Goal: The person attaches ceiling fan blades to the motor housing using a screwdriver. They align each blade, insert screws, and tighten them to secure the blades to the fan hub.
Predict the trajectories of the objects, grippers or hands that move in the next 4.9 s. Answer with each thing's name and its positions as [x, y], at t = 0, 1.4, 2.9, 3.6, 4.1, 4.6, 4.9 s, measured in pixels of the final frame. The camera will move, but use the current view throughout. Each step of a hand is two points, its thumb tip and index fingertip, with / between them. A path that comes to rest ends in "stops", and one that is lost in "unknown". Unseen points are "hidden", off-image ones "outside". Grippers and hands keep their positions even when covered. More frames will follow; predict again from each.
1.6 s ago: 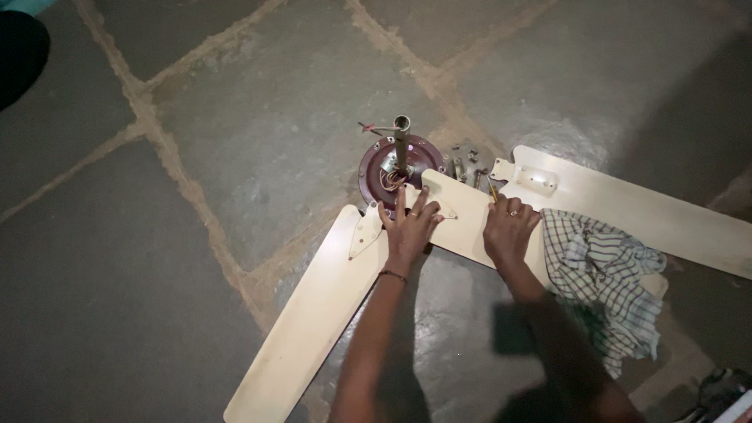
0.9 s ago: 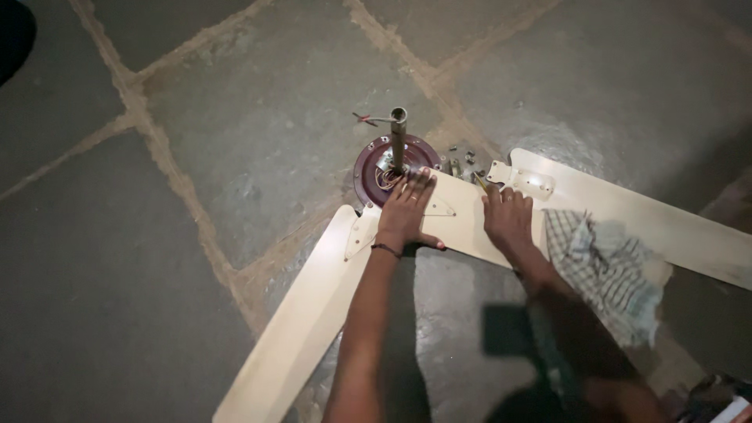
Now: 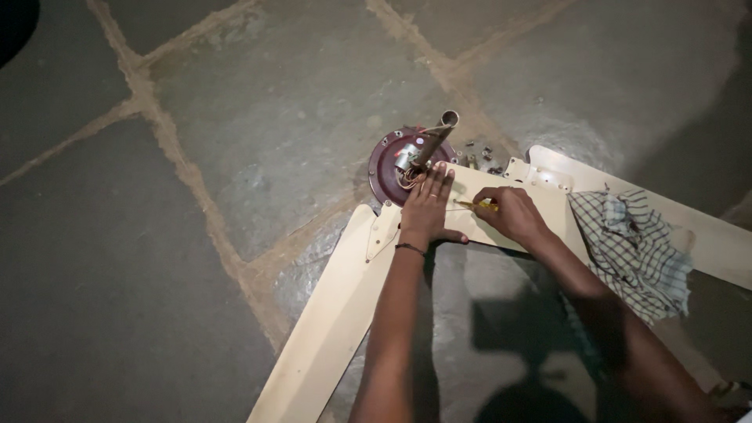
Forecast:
yellow-handled screwdriver: [482, 204] hidden [463, 196] [469, 195] [468, 198] [466, 198] [473, 200]
left hand: [466, 245]/[447, 169] [467, 228]/[448, 180] [459, 207]/[458, 195] [458, 218]/[458, 196] [458, 218]/[458, 197] [460, 216]/[459, 198] [458, 208]/[459, 199]
right hand: [475, 211]/[477, 202] [466, 200]/[458, 194] [484, 197]/[464, 189] [478, 195]/[483, 185] [477, 196]/[482, 188] [485, 199]/[473, 192] [476, 204]/[461, 194]

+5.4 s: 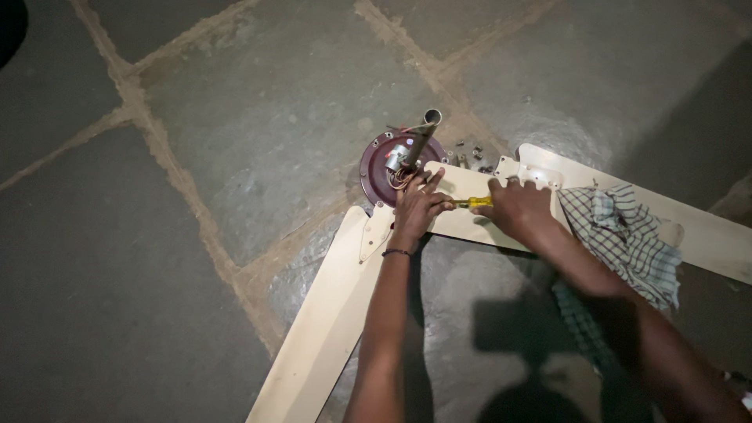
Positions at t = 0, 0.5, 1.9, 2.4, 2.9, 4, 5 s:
yellow-handled screwdriver: [475, 202] [491, 173] [477, 174] [476, 174] [482, 174] [484, 178] [476, 172]
left hand: [451, 207]/[451, 201] [447, 210]/[446, 197] [442, 203]/[439, 194] [446, 195]/[437, 195] [445, 168]/[451, 161] [474, 146]/[484, 137] [435, 208]/[438, 181]
right hand: [476, 211]/[493, 191] [500, 186]/[507, 180] [476, 189]/[490, 180] stops

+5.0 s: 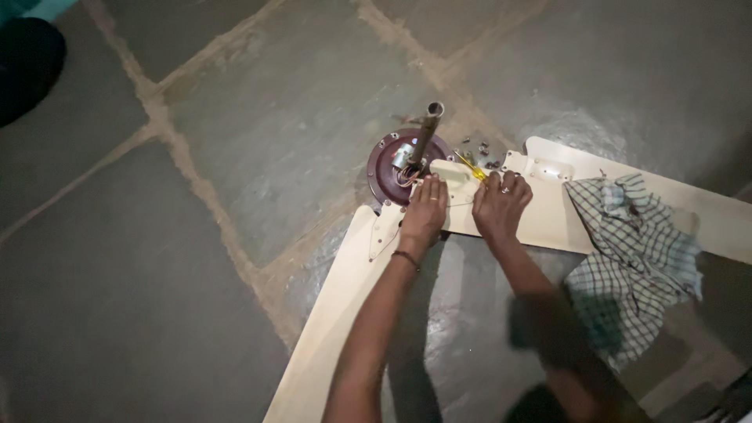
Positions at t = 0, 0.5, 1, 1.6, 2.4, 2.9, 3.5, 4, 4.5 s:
yellow-handled screwdriver: [476, 172] [485, 183] [493, 202] [477, 234] [501, 206] [495, 214] [496, 194] [505, 179] [501, 177]
cream fan blade: [541, 216] [548, 224] [558, 227] [550, 215] [577, 218] [567, 222] [565, 214] stops
left hand: [438, 209]/[440, 182] [452, 211]/[454, 188] [424, 235]/[421, 195] [414, 232]/[412, 194] [475, 221]/[420, 188] [454, 215]/[417, 186] [430, 220]/[428, 206] [463, 219]/[446, 208] [450, 206]/[445, 201]
right hand: [481, 187]/[493, 177] [491, 197]/[501, 185] [480, 219]/[508, 196] [489, 239]/[490, 216] [519, 215]/[511, 201] [507, 221]/[501, 208] [490, 209]/[497, 200] [485, 200]/[501, 195] [484, 196]/[494, 187]

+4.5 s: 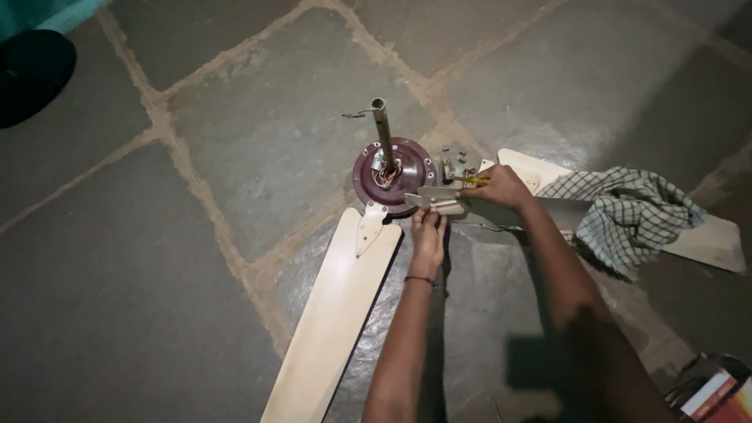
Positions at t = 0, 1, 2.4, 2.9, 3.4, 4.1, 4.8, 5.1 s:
yellow-handled screwdriver: [477, 181] [474, 166] [456, 198] [460, 205] [419, 235] [454, 197] [456, 215] [451, 214]
cream fan blade: [535, 214] [537, 205] [535, 219] [531, 217] [493, 222] [504, 227] [497, 227] [497, 225]
left hand: [433, 210]/[428, 205] [435, 196]/[438, 174] [414, 224]/[423, 191] [401, 234]/[390, 209] [397, 254]/[370, 202] [433, 231]/[410, 192] stops
right hand: [461, 198]/[472, 191] [459, 189]/[472, 172] [473, 214]/[472, 194] [478, 216]/[476, 197] [434, 237]/[432, 224] [453, 206]/[457, 213] [453, 224]/[454, 213] [449, 222]/[449, 210]

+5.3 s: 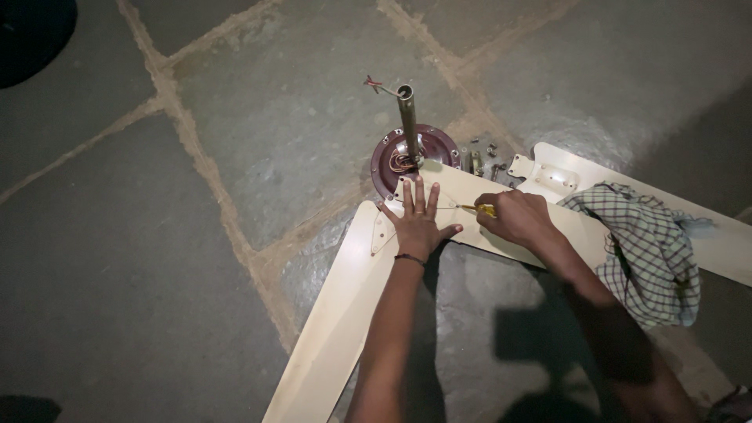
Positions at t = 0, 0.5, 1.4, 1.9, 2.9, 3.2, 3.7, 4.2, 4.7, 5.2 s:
yellow-handled screwdriver: [483, 209] [481, 211] [472, 211] stops

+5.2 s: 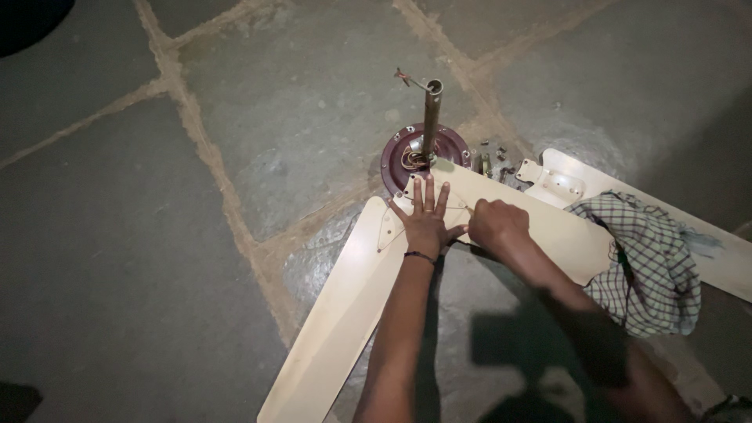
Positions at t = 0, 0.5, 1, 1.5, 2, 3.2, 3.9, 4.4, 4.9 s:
left hand: [466, 231]/[445, 184] [450, 223]/[444, 189] [454, 216]/[456, 213] [451, 209]/[455, 203] [455, 207]/[457, 198] [453, 209]/[455, 206] [464, 211]/[462, 203] [453, 207]/[460, 198] [456, 206]/[464, 196]
right hand: [473, 223]/[483, 219] [459, 214]/[460, 213] [468, 215]/[475, 214] [452, 216]/[456, 211] [446, 188]/[449, 194] [449, 226]/[454, 224] [474, 209]/[475, 206] [461, 216]/[457, 214] [449, 224]/[448, 220]

